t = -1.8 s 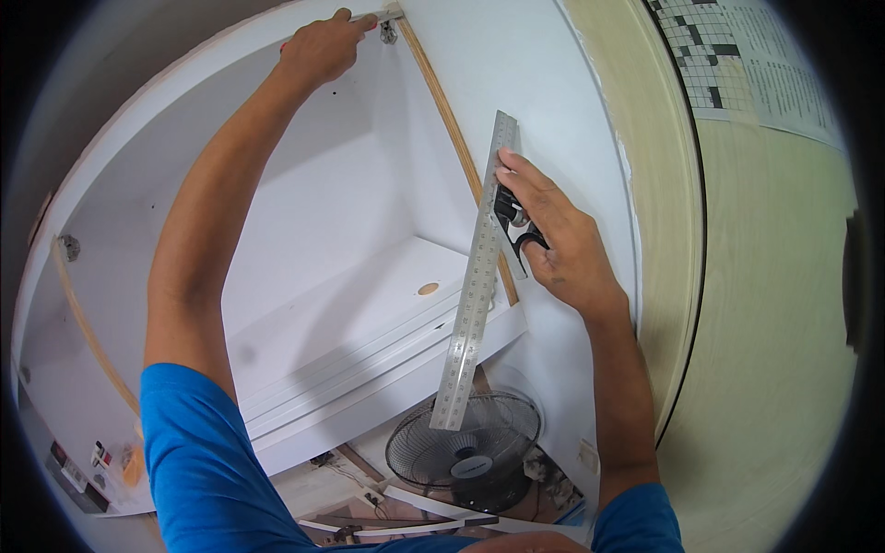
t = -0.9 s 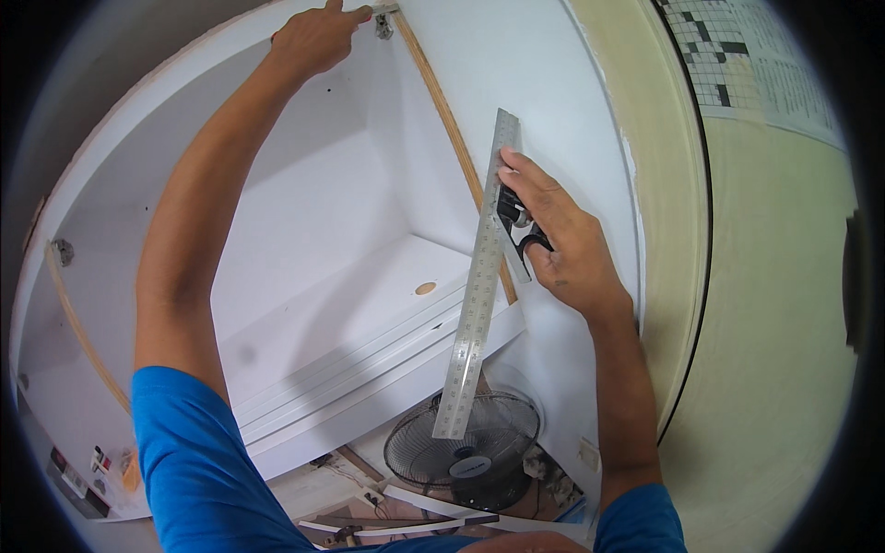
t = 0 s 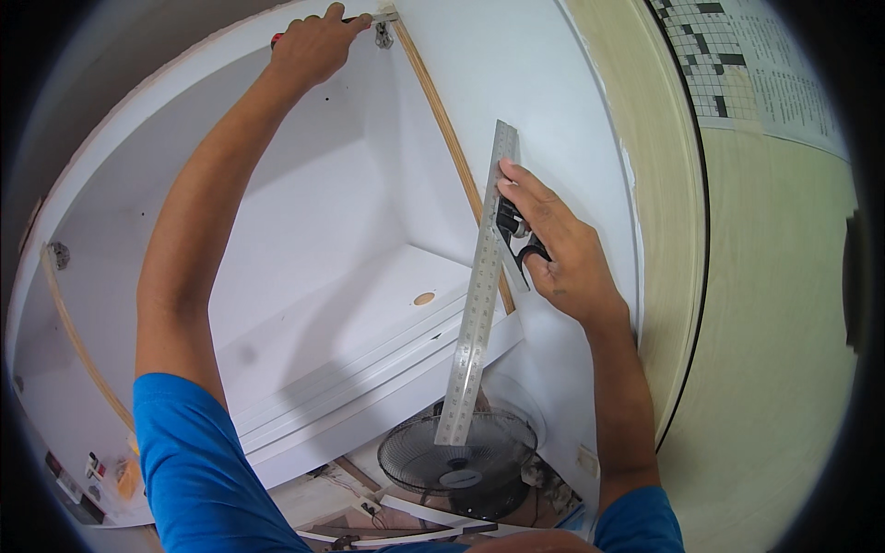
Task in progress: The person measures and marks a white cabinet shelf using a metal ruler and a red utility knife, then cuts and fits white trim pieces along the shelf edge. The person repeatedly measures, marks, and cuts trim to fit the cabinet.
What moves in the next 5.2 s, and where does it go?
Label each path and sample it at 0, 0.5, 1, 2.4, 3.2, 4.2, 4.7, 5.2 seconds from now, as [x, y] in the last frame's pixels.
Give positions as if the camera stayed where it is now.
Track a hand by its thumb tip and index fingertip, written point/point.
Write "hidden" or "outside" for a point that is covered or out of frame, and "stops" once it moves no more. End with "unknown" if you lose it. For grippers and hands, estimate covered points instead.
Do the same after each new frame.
red and black utility knife: [339, 25] [336, 21] [350, 33] [360, 19] [360, 4] stops
left hand: [330, 41]/[357, 22] [357, 24]/[351, 17] [350, 44]/[341, 35] [357, 28]/[345, 23] [356, 4]/[348, 1] [358, 9]/[350, 6] [359, 6]/[344, 6] [349, 6]/[339, 5]

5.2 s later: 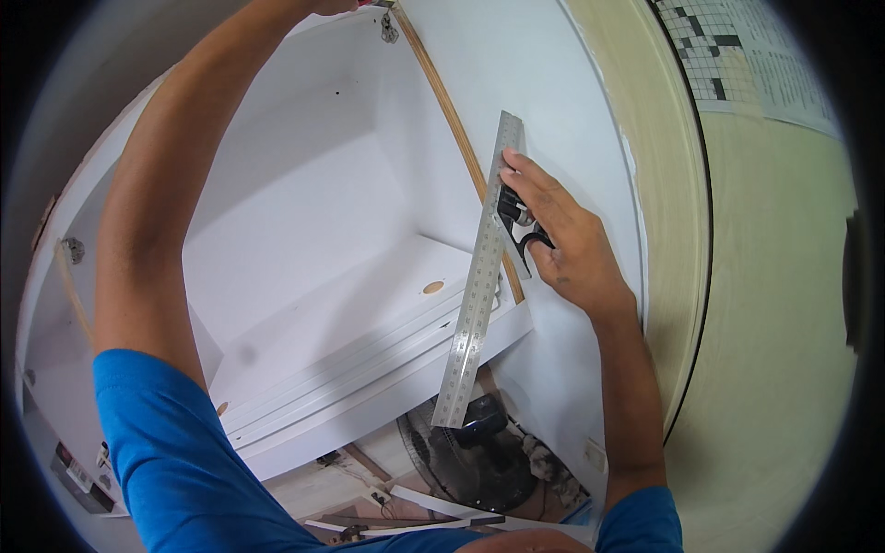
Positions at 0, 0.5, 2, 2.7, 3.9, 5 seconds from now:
red and black utility knife: [366, 3] [365, 15] [362, 10] [363, 10] [357, 43] [387, 44]
left hand: outside [355, 17]/[351, 12] [354, 16]/[355, 10] [351, 16]/[353, 12] [367, 43]/[364, 40] [394, 44]/[394, 52]

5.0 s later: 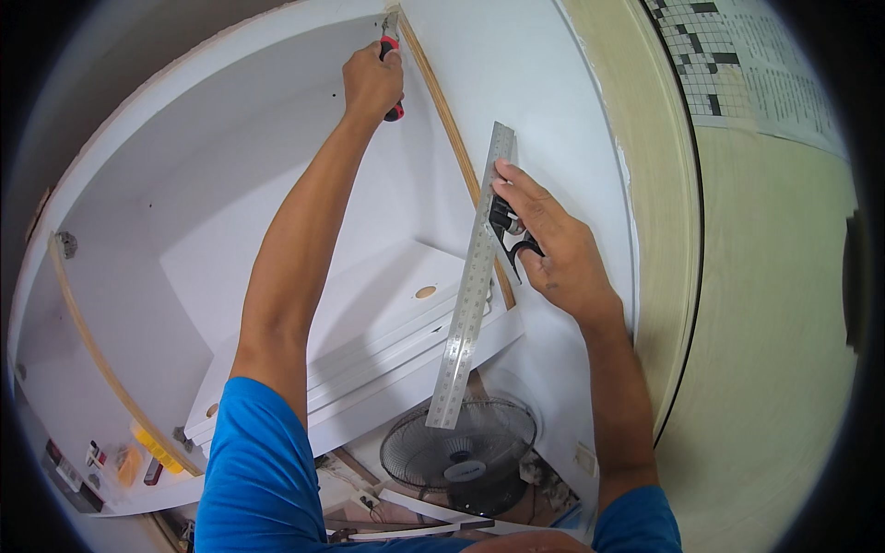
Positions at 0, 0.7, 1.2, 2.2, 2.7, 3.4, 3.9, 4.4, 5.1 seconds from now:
red and black utility knife: [390, 53] [396, 47] [404, 47] [411, 47] [407, 47] [411, 48] [411, 45] [398, 50] [375, 39]
left hand: [397, 52]/[396, 60] [401, 51]/[400, 57] [413, 49]/[408, 57] [423, 56]/[417, 66] [420, 61]/[415, 66] [427, 59]/[422, 63] [424, 49]/[417, 60] [402, 57]/[392, 58] [375, 55]/[372, 36]

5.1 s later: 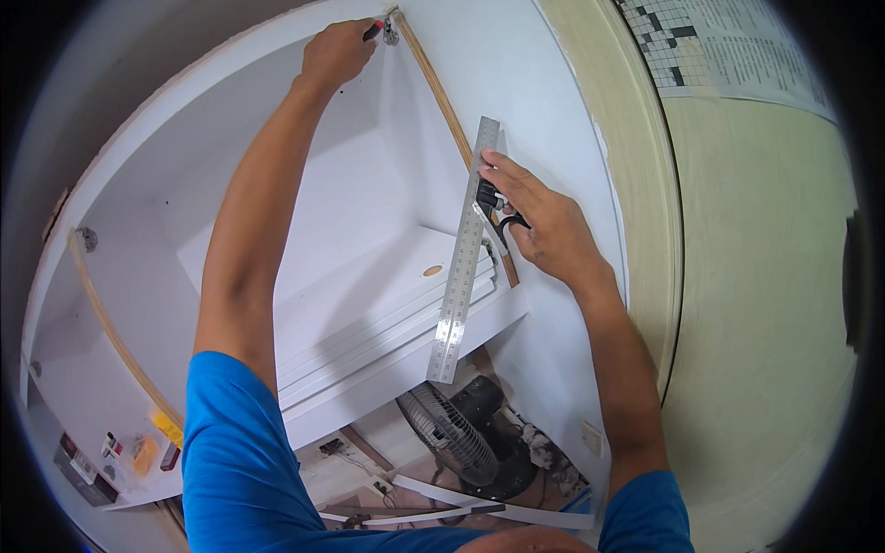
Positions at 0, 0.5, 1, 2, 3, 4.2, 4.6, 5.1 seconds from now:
metal combination square ruler: [467, 245] [466, 241] [464, 242] [483, 251] [539, 498] [476, 393] [460, 349] [458, 336]
red and black utility knife: [372, 30] [371, 26] [378, 28] hidden [443, 433] [385, 441] [383, 386] [378, 376]
left hand: [372, 46]/[369, 28] [366, 40]/[370, 20] [366, 38]/[371, 30] [440, 311]/[452, 307] [451, 448]/[454, 420] [404, 458]/[401, 431] [404, 397]/[394, 381] [401, 383]/[389, 370]
right hand: [522, 222]/[484, 172] [513, 216]/[487, 170] [515, 216]/[486, 169] [512, 216]/[490, 153] [570, 503]/[564, 469] [513, 401]/[510, 365] [499, 355]/[506, 318] [476, 348]/[505, 301]

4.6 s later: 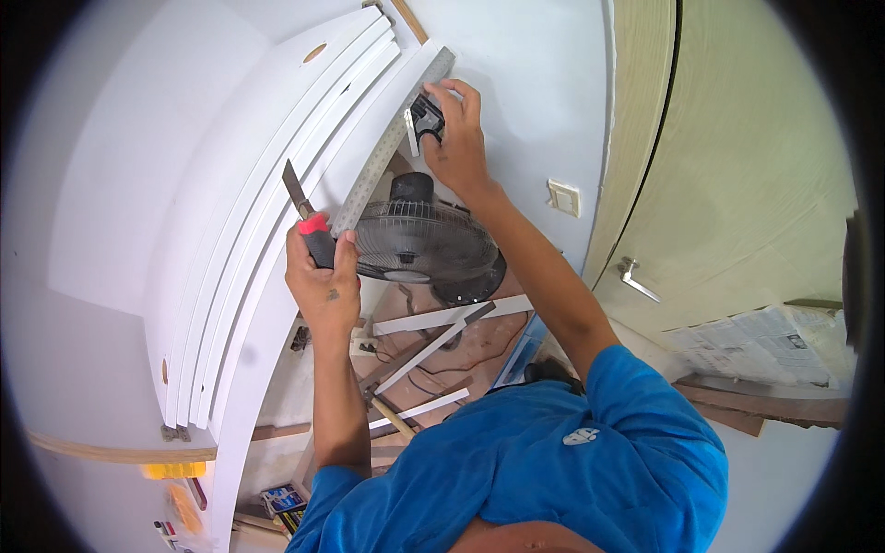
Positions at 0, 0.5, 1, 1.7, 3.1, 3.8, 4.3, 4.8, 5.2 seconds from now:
metal combination square ruler: [389, 141] [376, 130] [373, 131] [374, 132] [371, 128] [370, 129] [372, 129] [367, 134] [366, 122]
red and black utility knife: [317, 236] [305, 229] [300, 229] [307, 231] [298, 228] [297, 231] [297, 227] [280, 227] [328, 148]
left hand: [350, 234]/[327, 222] [335, 220]/[313, 213] [324, 222]/[301, 218] [332, 219]/[311, 217] [325, 215]/[306, 213] [327, 216]/[307, 214] [325, 214]/[305, 212] [308, 211]/[285, 217] [354, 156]/[309, 123]
right hand: [435, 133]/[429, 85] [401, 139]/[416, 72] [394, 112]/[423, 58] [394, 115]/[417, 65] unknown

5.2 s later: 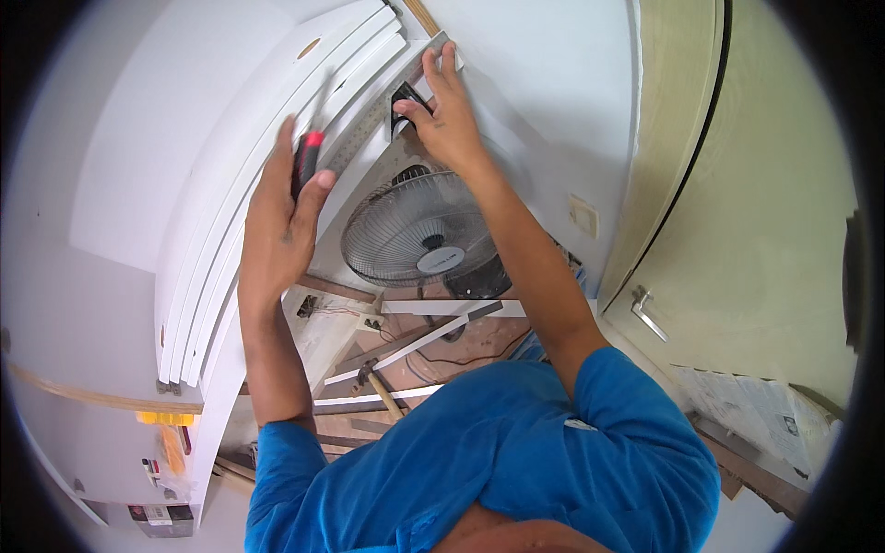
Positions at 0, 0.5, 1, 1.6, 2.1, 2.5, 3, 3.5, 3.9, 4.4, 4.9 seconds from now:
metal combination square ruler: [371, 113] [414, 86] [429, 100] [432, 99] [433, 99] [435, 99] [437, 100] [445, 39] [443, 43] [440, 49] [427, 65]
red and black utility knife: [308, 152] [407, 57] [425, 56] [424, 58] [423, 55] [425, 55] [426, 53] hidden hidden hidden [414, 56]
left hand: [329, 164]/[295, 123] [399, 83]/[393, 51] [415, 76]/[404, 58] [416, 79]/[403, 62] [416, 76]/[402, 63] [416, 78]/[402, 65] [416, 78]/[404, 69] [419, 79]/[413, 64] [418, 82]/[412, 69] [408, 93]/[402, 76] [393, 91]/[386, 64]
right hand: [399, 103]/[429, 48] [401, 106]/[436, 57] [409, 109]/[456, 48] [409, 110]/[435, 56] [411, 111]/[435, 55] [411, 111]/[438, 56] [410, 109]/[436, 57] [411, 110]/[450, 48] [412, 111]/[437, 57] stops

